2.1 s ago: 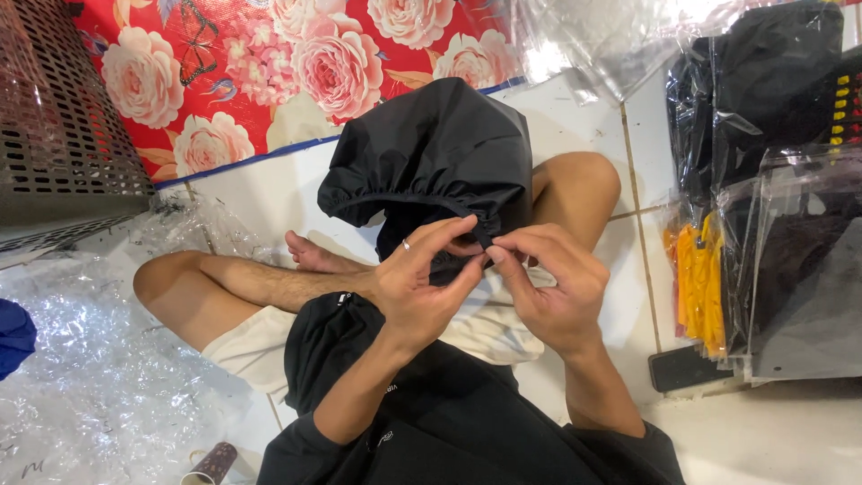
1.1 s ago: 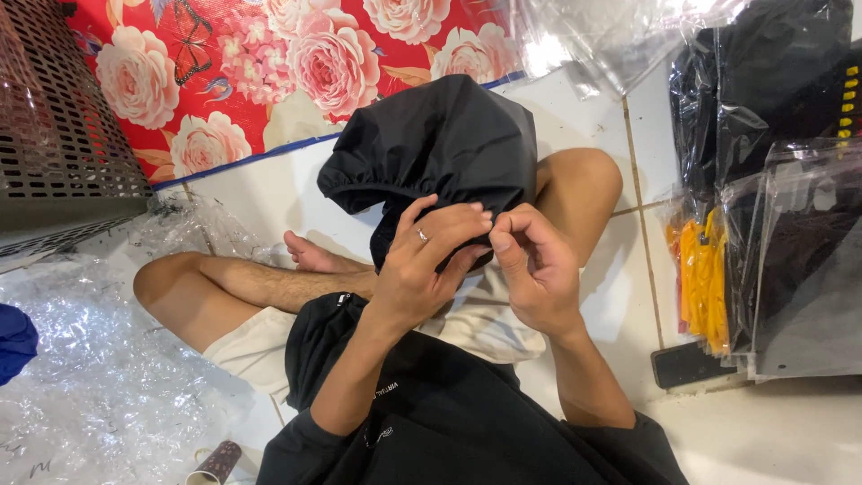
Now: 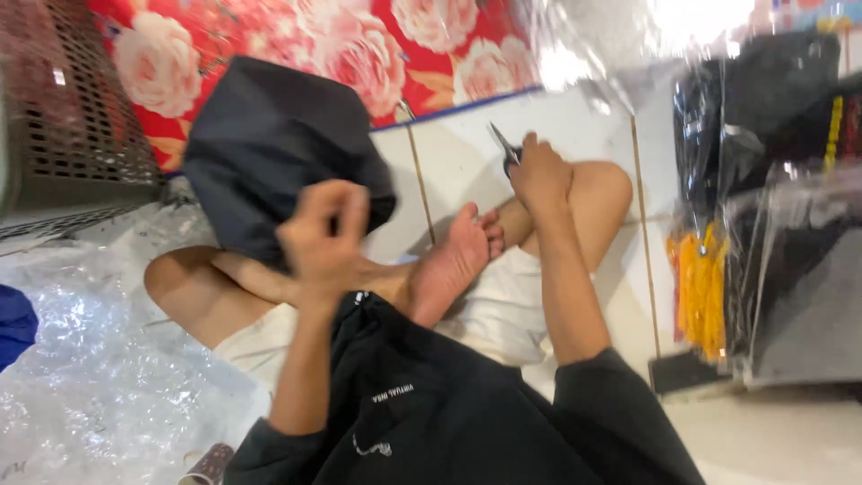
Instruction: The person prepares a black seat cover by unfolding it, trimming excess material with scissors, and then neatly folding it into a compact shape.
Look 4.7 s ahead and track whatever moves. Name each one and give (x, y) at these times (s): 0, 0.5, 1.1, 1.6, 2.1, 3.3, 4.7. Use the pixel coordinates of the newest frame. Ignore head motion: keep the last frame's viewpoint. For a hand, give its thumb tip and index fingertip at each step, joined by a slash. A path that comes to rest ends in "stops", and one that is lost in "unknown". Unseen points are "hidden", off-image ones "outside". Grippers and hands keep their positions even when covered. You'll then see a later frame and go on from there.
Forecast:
black seat cover: (283, 155) (325, 151) (328, 166) (361, 174) (356, 168) (358, 170) (372, 169)
black-handled scissors: (510, 154) (526, 145) (444, 292) (425, 286) (418, 280) (425, 266) hidden
left hand: (358, 193)/(353, 192) (409, 218)/(409, 216) (396, 227)/(400, 226) (401, 217)/(402, 218) (401, 218)/(405, 222) (405, 214)/(411, 221) (193, 213)/(199, 206)
right hand: (516, 167)/(531, 142) (522, 157)/(536, 141) (469, 300)/(433, 268) (439, 297)/(412, 271) (425, 278)/(406, 269) (421, 271)/(417, 254) (458, 176)/(462, 152)

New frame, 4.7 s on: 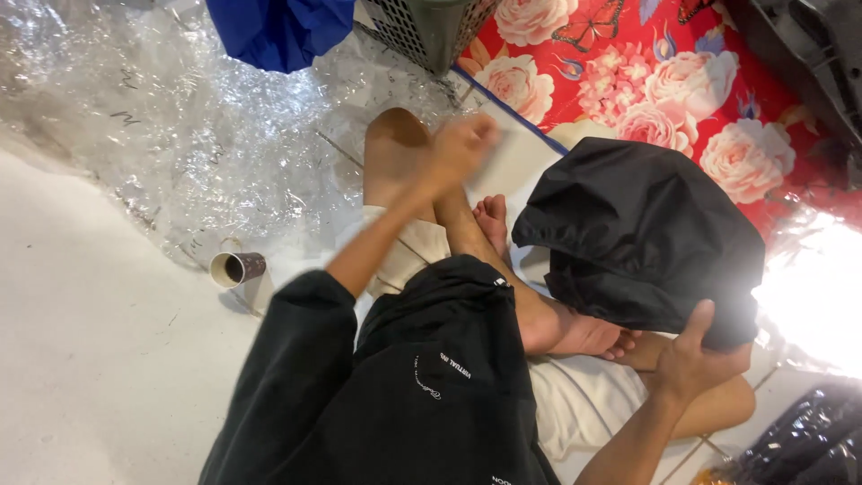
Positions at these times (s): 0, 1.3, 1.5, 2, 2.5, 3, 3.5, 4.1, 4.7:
black seat cover: (640, 236) (654, 259) (663, 259) (649, 216) (635, 200) (642, 205) (639, 190) (737, 153) (716, 161)
black-handled scissors: hidden hidden hidden hidden (695, 321) (695, 321) (695, 321) (695, 321) (745, 350)
left hand: (493, 136)/(494, 134) (538, 242)/(549, 231) (572, 215)/(575, 223) (593, 181)/(583, 126) outside outside outside (511, 55)/(541, 32) (524, 166)/(538, 150)
right hand: (709, 306)/(732, 296) (711, 346)/(770, 345) (680, 323)/(737, 332) (694, 325)/(745, 329) outside outside outside outside (718, 356)/(735, 361)

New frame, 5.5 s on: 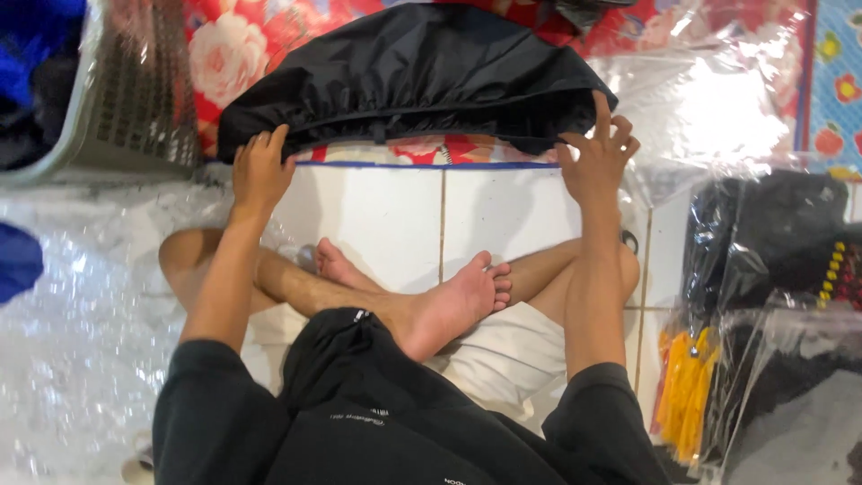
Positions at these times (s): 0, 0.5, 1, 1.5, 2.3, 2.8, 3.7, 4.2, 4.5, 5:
black seat cover: (424, 78) (405, 96) (399, 91) (410, 104) (418, 106) (421, 115) (404, 91) (405, 100) (408, 95) (400, 106)
left hand: (292, 161)/(284, 127) (282, 147)/(241, 125) (389, 159)/(375, 145) (378, 147)/(373, 147) (358, 164)/(356, 124) (356, 177)/(362, 169) (365, 155)/(374, 138) (365, 159)/(370, 146) (362, 160)/(370, 146) (362, 166)/(368, 150)
right hand: (560, 148)/(563, 142) (573, 151)/(590, 144) (451, 144)/(441, 124) (409, 107)/(408, 103) (445, 160)/(443, 141) (447, 157)/(446, 151) (529, 153)/(554, 143) (540, 144)/(553, 127) (575, 164)/(583, 146) (572, 142)/(584, 162)

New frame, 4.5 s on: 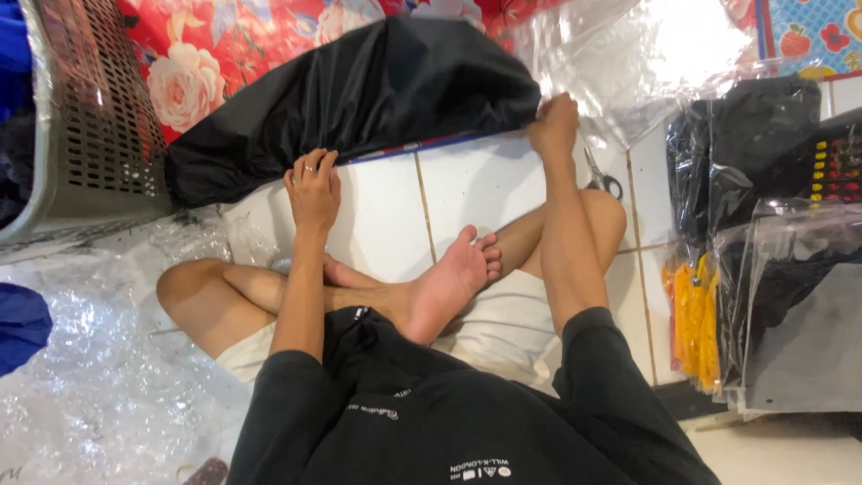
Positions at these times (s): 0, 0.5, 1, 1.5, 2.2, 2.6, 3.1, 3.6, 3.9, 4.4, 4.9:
left hand: (332, 170)/(336, 155) (334, 176)/(336, 159) (334, 154)/(327, 151) (366, 165)/(372, 156) (366, 146)/(371, 138) (385, 170)/(379, 157) (429, 66)/(430, 35) (393, 15)/(382, 1) (462, 100)/(456, 64) (444, 111)/(431, 74) (398, 126)/(376, 92)
right hand: (543, 128)/(546, 109) (532, 107)/(550, 125) (532, 122)/(547, 118) (483, 140)/(483, 131) (481, 134)/(480, 130) (498, 145)/(492, 136) (530, 140)/(547, 130) (531, 162)/(539, 151) (529, 142)/(544, 134) (544, 127)/(551, 123) (576, 134)/(582, 123)

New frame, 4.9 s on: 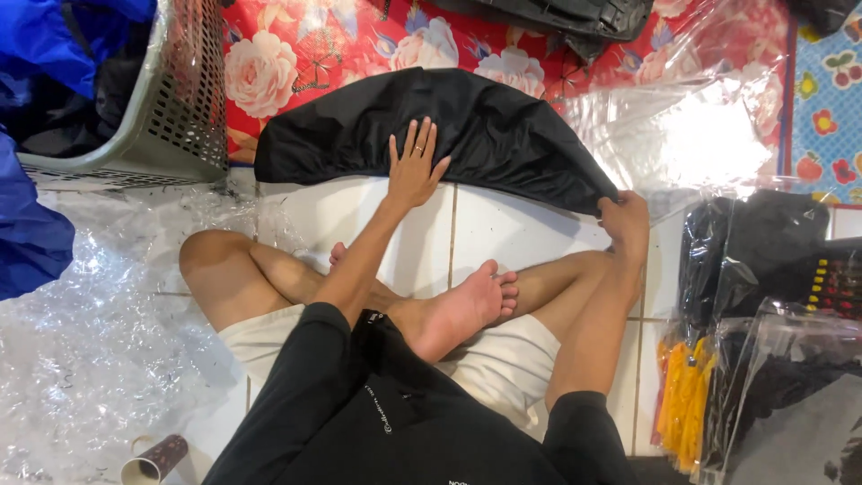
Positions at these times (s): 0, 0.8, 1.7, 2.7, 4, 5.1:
black seat cover: (431, 128) (375, 134) (379, 140) (386, 137) (407, 134) (406, 135)
left hand: (448, 158)/(436, 125) (398, 176)/(404, 166) (390, 159)/(399, 151) (380, 169)/(368, 165) (422, 245)/(389, 159) (416, 244)/(387, 164)
right hand: (604, 204)/(610, 196) (411, 136)/(421, 120) (453, 208)/(464, 178) (488, 196)/(472, 170) (470, 226)/(471, 216) (405, 212)/(433, 168)

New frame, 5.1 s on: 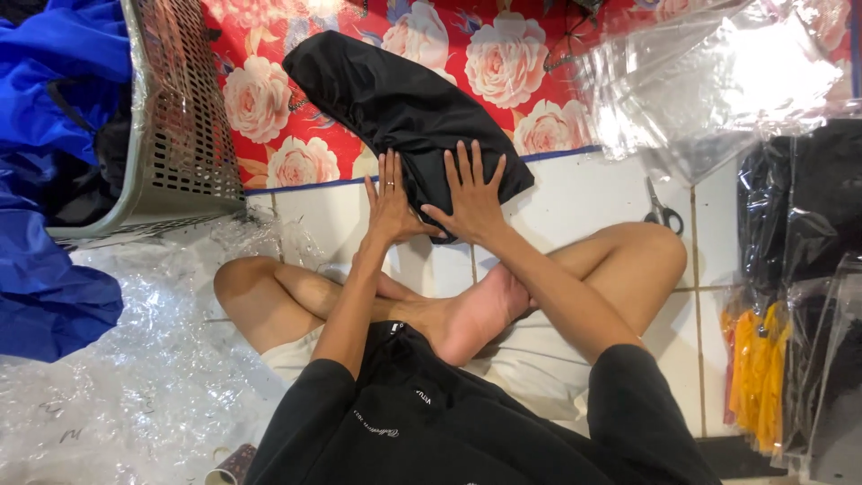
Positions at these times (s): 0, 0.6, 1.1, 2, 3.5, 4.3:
black seat cover: (411, 121) (406, 133) (403, 136) (401, 129) (388, 140) (386, 138)
left hand: (441, 231)/(398, 155) (389, 146)/(380, 151) (374, 149)/(369, 151) (436, 178)/(419, 143) (304, 200)/(268, 196) (283, 199)/(249, 187)
right hand: (423, 202)/(445, 151) (435, 219)/(441, 141) (446, 185)/(455, 131) (453, 170)/(463, 128) (425, 206)/(404, 161) (393, 188)/(372, 171)

